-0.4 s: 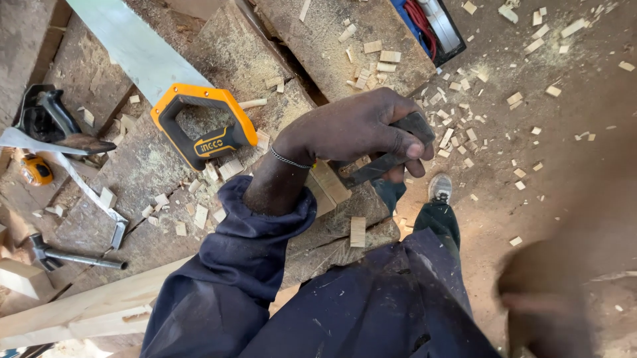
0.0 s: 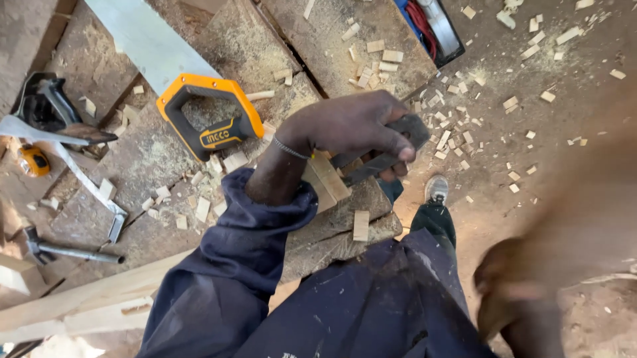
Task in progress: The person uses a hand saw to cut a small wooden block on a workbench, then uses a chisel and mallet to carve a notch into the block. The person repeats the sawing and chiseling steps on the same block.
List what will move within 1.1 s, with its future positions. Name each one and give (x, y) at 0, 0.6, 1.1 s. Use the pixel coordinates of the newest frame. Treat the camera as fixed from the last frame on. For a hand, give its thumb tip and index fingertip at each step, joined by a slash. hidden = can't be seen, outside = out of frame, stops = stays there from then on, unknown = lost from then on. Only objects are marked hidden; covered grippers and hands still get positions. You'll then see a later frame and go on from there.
wooden club mallet: (575, 204) (571, 193) (497, 213)
left hand: (416, 164)/(410, 168) (398, 153)/(409, 157) (404, 175)/(415, 174)
right hand: (507, 293)/(503, 267) (528, 276)/(548, 243) (492, 300)/(505, 264)

